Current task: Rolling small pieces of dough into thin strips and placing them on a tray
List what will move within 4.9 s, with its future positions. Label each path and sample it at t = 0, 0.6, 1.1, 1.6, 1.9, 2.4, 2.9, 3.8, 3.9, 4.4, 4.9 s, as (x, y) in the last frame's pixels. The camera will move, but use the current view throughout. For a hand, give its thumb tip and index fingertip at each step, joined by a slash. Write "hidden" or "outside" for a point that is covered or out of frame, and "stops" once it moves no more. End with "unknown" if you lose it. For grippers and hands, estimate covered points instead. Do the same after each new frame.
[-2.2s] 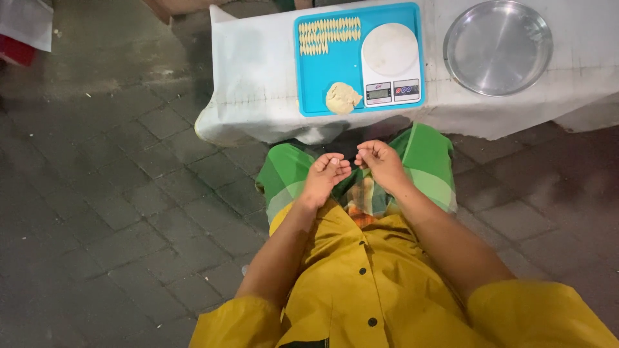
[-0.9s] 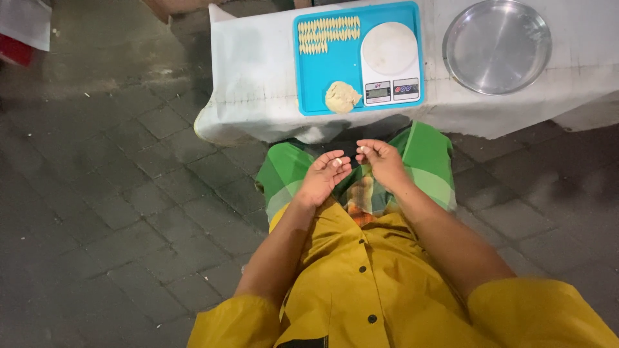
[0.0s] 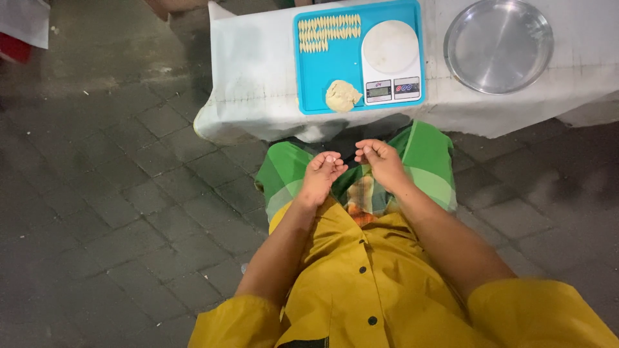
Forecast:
small dough piece: (367, 149) (368, 147) (364, 149) (346, 159) (339, 163) hidden hidden (344, 163) (345, 159) (338, 152) (332, 145)
small dough piece: (330, 159) (331, 159) (332, 157) (337, 141) (340, 136) (346, 139) (325, 134) (336, 132) (337, 130) (329, 124) (324, 118)
left hand: (331, 157)/(338, 153) (332, 157)/(340, 152) (330, 155)/(340, 152) (314, 132)/(342, 136) (304, 131)/(343, 136) (306, 155)/(355, 148) (311, 151)/(321, 117) (286, 137)/(336, 129) (291, 137)/(339, 126) (286, 133)/(339, 103) (283, 127)/(323, 115)
right hand: (367, 147)/(358, 143) (368, 145)/(359, 148) (364, 148)/(359, 144) (348, 164)/(348, 154) (352, 169)/(342, 163) (342, 148)/(361, 95) (315, 180)/(366, 118) (402, 96)/(375, 65) (365, 109)/(362, 80) (331, 123)/(352, 81) (340, 130)/(334, 122)

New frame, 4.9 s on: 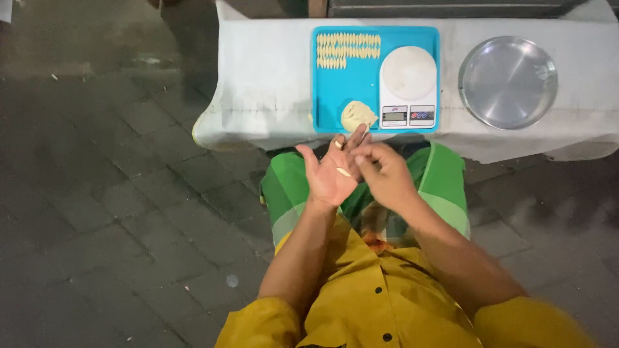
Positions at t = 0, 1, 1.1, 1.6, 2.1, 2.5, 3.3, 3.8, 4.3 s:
small dough piece: (343, 172) (339, 159) (333, 158) (326, 144) (342, 66) (338, 69) (335, 75) stops
small dough piece: (339, 144) (337, 126) (332, 127) (320, 127) (325, 134) (335, 137) hidden hidden hidden
left hand: (292, 148)/(338, 141) (294, 136)/(336, 120) (287, 132)/(333, 121) (301, 124)/(323, 126) (326, 134)/(333, 128) (333, 135)/(335, 132) (357, 158)/(357, 125) (333, 225)/(332, 153) (294, 225)/(350, 171)
right hand: (354, 157)/(348, 149) (352, 114)/(370, 91) (386, 98)/(380, 84) (330, 145)/(326, 140) (345, 64)/(348, 62) (342, 67)/(342, 65) (357, 121)/(349, 94) (378, 246)/(412, 163) (333, 229)/(388, 181)

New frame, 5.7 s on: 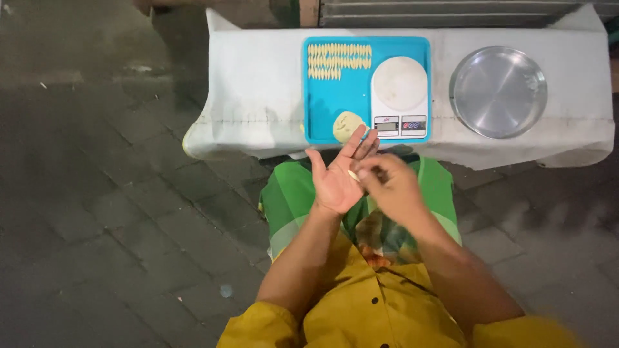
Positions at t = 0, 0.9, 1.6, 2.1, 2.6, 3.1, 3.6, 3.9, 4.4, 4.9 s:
small dough piece: (353, 175) (335, 73) stops
small dough piece: hidden hidden hidden hidden hidden hidden hidden (354, 128) (393, 101) (369, 133)
left hand: (301, 154)/(362, 128) (336, 148)/(344, 150) (336, 145)/(345, 147) (336, 145)/(344, 147) (339, 158)/(336, 154) (344, 157)/(331, 146) (341, 148)/(332, 133) (340, 147)/(333, 136) (363, 187)/(354, 173) (341, 176)/(340, 171)
right hand: (359, 173)/(360, 164) (344, 77)/(348, 76) (344, 81)/(345, 75) (343, 79)/(346, 73) (344, 143)/(345, 130) (342, 139)/(341, 134) (342, 142)/(338, 140) (356, 134)/(351, 125) (399, 101)/(398, 94) (369, 139)/(372, 130)

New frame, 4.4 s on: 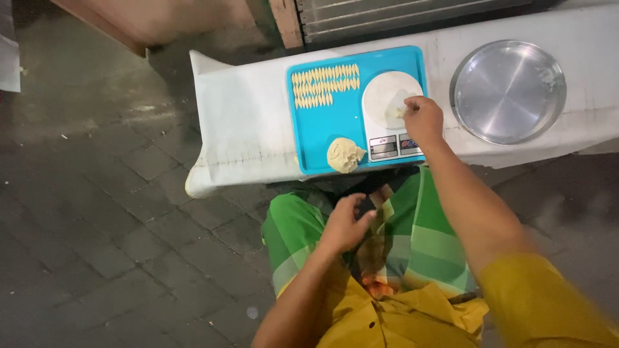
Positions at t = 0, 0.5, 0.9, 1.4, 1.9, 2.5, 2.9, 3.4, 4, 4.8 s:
small dough piece: (399, 112) (375, 153) (357, 219) (345, 233) (346, 224) (361, 230) (367, 224) (375, 209) (364, 210) (373, 208)
left hand: (372, 214)/(363, 198) (351, 199)/(350, 193) (357, 216)/(358, 210) (346, 227)/(346, 224) (345, 224)/(344, 216) (355, 225)/(353, 219) (354, 226)/(353, 221) (333, 145)/(333, 144) (361, 198)/(359, 192) (324, 206)/(337, 211)
right hand: (407, 112)/(405, 104) (374, 160)/(377, 149) (365, 225)/(359, 216) (372, 220)/(368, 212) (377, 209)/(373, 206) (363, 239)/(357, 228) (365, 224)/(362, 216) (375, 212)/(372, 205) (367, 218)/(362, 211) (371, 205)/(364, 206)

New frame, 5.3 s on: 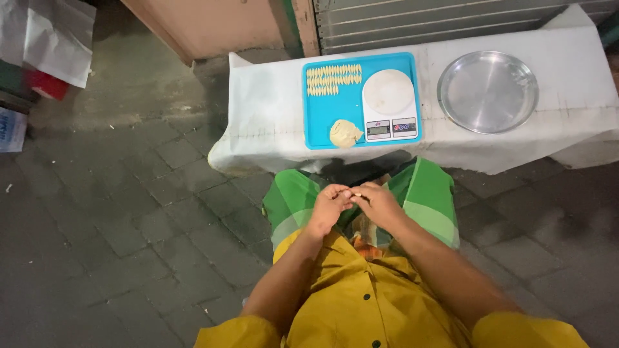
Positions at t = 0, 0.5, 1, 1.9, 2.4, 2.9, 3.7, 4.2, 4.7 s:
small dough piece: (355, 195) (352, 194) (351, 195) (341, 187) (342, 186) (340, 189) (354, 190) (350, 193) (362, 179)
left hand: (347, 192)/(347, 189) (347, 191)/(350, 194) (351, 196)/(350, 190) (341, 188)/(340, 187) (339, 186)/(338, 185) (337, 187)/(341, 184) (345, 189)/(349, 188) (349, 190)/(351, 191) (336, 142)/(333, 147)
right hand: (354, 196)/(352, 190) (352, 192)/(350, 191) (350, 137)/(351, 135) (345, 182)/(341, 184) (344, 182)/(340, 180) (355, 176)/(349, 174) (356, 191)/(354, 180) (353, 190)/(351, 189) (363, 180)/(359, 178)

